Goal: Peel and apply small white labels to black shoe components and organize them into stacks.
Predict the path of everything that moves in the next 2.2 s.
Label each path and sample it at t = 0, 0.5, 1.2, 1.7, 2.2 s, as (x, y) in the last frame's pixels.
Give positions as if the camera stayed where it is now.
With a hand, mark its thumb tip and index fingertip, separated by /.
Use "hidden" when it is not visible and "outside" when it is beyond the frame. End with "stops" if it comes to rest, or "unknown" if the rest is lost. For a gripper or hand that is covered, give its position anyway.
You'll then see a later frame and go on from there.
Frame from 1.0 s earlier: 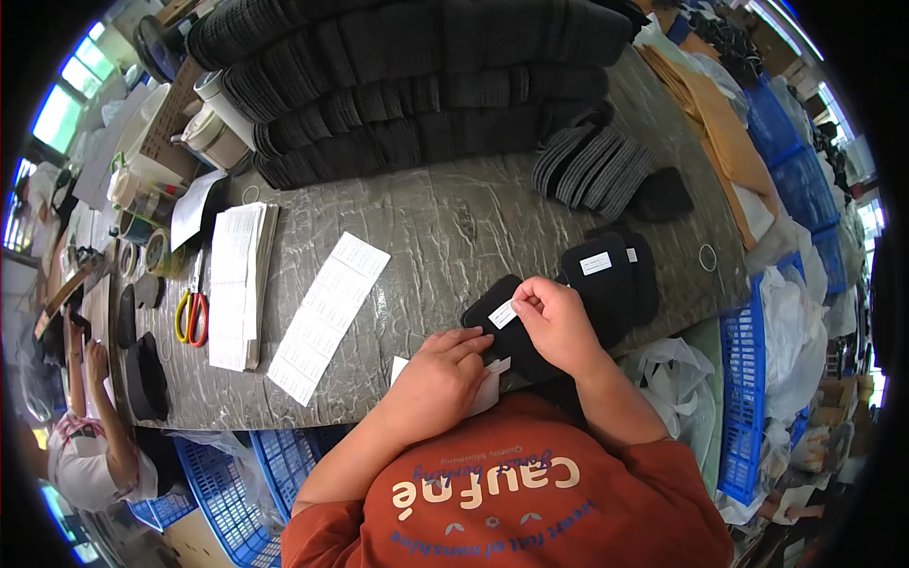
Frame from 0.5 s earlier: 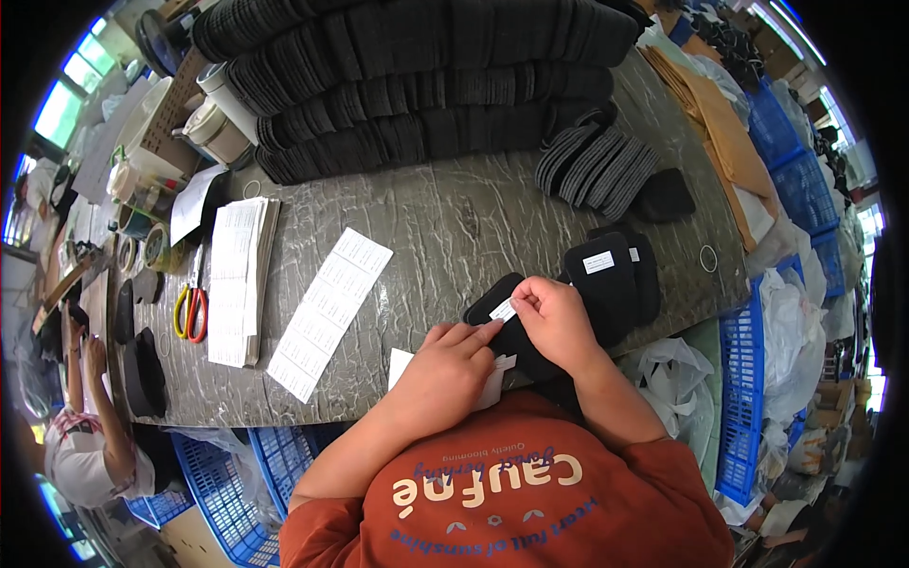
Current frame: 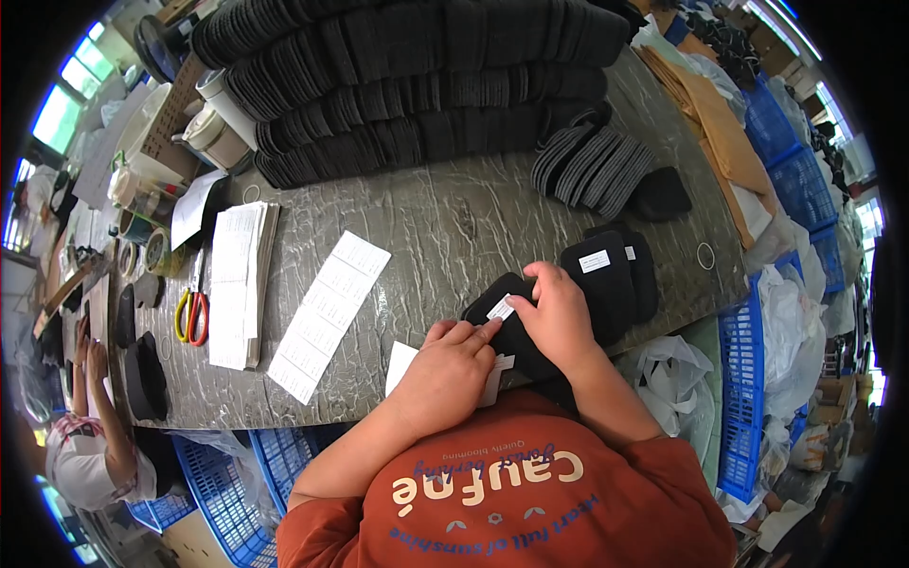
black shoe component: (514, 324) (544, 322) (616, 301) stops
small white label: (501, 310) (546, 297) (606, 283) stops
small white label: hidden hidden (499, 347) (501, 310) (499, 307)
white label backing sheet: (463, 379) (466, 380) (463, 382) (481, 382) (484, 381)
left hand: (485, 369)/(479, 360) (474, 369)/(470, 365) (464, 347)/(448, 361) (488, 376)/(480, 364) (487, 372)/(481, 363)
right hand: (511, 302)/(524, 280) (559, 283)/(573, 276) (513, 330)/(520, 333) (512, 300)/(514, 299) (509, 300)/(511, 296)

